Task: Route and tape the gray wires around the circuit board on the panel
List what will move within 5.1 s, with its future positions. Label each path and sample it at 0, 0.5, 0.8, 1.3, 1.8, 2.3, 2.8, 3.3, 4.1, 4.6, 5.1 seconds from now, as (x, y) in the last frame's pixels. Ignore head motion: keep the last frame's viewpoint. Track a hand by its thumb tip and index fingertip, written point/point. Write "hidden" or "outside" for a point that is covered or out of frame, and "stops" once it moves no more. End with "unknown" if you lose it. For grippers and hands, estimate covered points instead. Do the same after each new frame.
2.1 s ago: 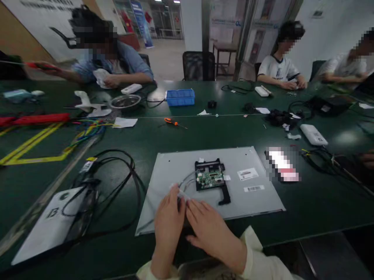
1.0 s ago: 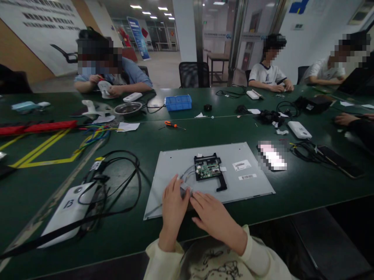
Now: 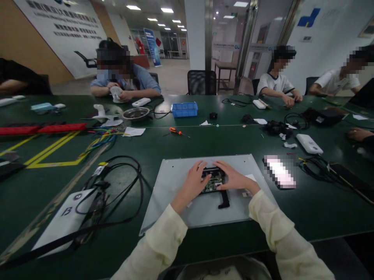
long white tape strip: (186, 200) (186, 200) (186, 200) (186, 200) (186, 200) (182, 197) (174, 182) hidden hidden hidden hidden
short translucent white tape strip: (227, 182) (227, 182) (227, 182) (227, 182) (226, 182) (226, 180) (229, 184) (239, 172) (237, 175) stops
left hand: (209, 174)/(207, 163) (206, 176)/(207, 167) (205, 176)/(207, 169) (204, 176)/(207, 167) (181, 175)/(179, 167) (179, 189)/(181, 188) (174, 176)/(177, 171) (203, 164)/(204, 161) (202, 166)/(204, 163) (201, 166)/(203, 166) (200, 161)/(203, 160)
right hand: (218, 189)/(214, 163) (218, 189)/(214, 164) (217, 189)/(214, 162) (228, 173)/(225, 164) (231, 185)/(227, 181) (229, 184)/(226, 181) (230, 182)/(229, 183) (238, 168)/(236, 165) (207, 189)/(203, 174) (209, 187)/(207, 175) (210, 186)/(207, 176)

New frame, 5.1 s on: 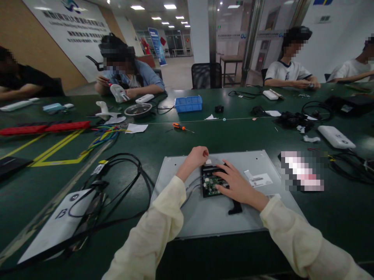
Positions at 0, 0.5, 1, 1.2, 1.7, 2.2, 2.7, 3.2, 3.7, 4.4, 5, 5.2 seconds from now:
left hand: (205, 158)/(209, 157) (205, 153)/(207, 155) (208, 166)/(210, 162) (211, 175)/(213, 166) (212, 177)/(212, 166) (212, 178)/(212, 167) (212, 178)/(213, 167) (213, 178)/(213, 167) (204, 159)/(213, 157) (205, 157)/(209, 157) (209, 162)/(211, 161) (211, 158)/(213, 157)
right hand: (217, 187)/(213, 175) (217, 186)/(214, 175) (218, 186)/(214, 174) (218, 185)/(215, 174) (236, 165)/(232, 159) (249, 172)/(244, 168) (245, 170)/(241, 169) (231, 182)/(225, 164) (227, 194)/(221, 170) unknown

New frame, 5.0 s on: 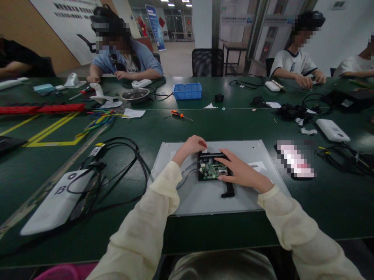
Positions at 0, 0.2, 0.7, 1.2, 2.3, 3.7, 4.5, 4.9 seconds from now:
short translucent white tape strip: hidden hidden hidden hidden (241, 165) (233, 169) stops
left hand: (205, 149)/(207, 149) (207, 146)/(208, 145) (204, 151)/(207, 150) (203, 151)/(208, 151) (214, 149)/(214, 151) (228, 180)/(231, 172) (190, 159)/(194, 152) (174, 157)/(176, 154)
right hand: (219, 179)/(215, 159) (219, 179)/(215, 159) (220, 179)/(215, 159) (219, 179)/(215, 160) (240, 164)/(239, 164) (233, 168)/(232, 168) (232, 163)/(230, 165) (231, 162)/(229, 163)

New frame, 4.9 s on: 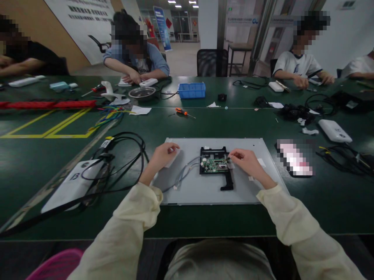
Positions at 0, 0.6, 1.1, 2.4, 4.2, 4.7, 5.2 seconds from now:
long white tape strip: (172, 158) (180, 169) (187, 173) (187, 178) (190, 178) (189, 178) (188, 175)
left hand: (176, 152)/(178, 149) (177, 156)/(177, 155) (178, 164)/(179, 165) (184, 175)/(186, 169) (187, 183)/(191, 179) stops
right hand: (230, 157)/(229, 158) (230, 156)/(228, 158) (230, 154)/(224, 153) (186, 215)/(185, 185) unknown

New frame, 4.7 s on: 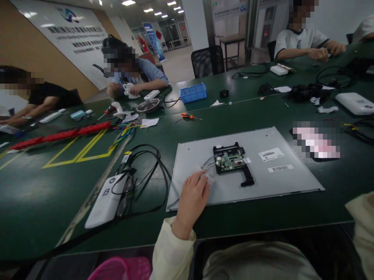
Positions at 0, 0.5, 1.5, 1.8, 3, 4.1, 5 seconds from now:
short translucent white tape strip: (247, 160) (247, 160) (247, 160) (247, 160) (245, 159) (258, 148) (261, 148)
left hand: (207, 184)/(210, 180) (206, 183)/(209, 178) (199, 182)/(203, 175) (201, 180)/(204, 173) (220, 144)/(219, 144) stops

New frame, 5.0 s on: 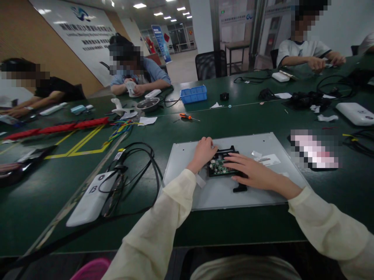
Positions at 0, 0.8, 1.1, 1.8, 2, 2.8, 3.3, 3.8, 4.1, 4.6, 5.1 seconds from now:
long white tape strip: (200, 180) (200, 180) (200, 180) (200, 180) (195, 180) (180, 167) (181, 164) stops
left hand: (215, 147)/(214, 146) (212, 148)/(214, 147) (213, 146)/(215, 146) (190, 155)/(189, 151) (190, 165)/(187, 164) (176, 156)/(179, 157) (212, 164)/(211, 144) (216, 180)/(217, 148) stops
right hand: (234, 178)/(223, 167) (234, 178)/(223, 168) (233, 178)/(222, 168) (235, 178)/(223, 169) (235, 178)/(224, 169) (235, 178)/(224, 169) (235, 176)/(224, 169) (234, 175)/(224, 168) (237, 166)/(233, 147) (235, 172)/(232, 146) (235, 167)/(232, 148)

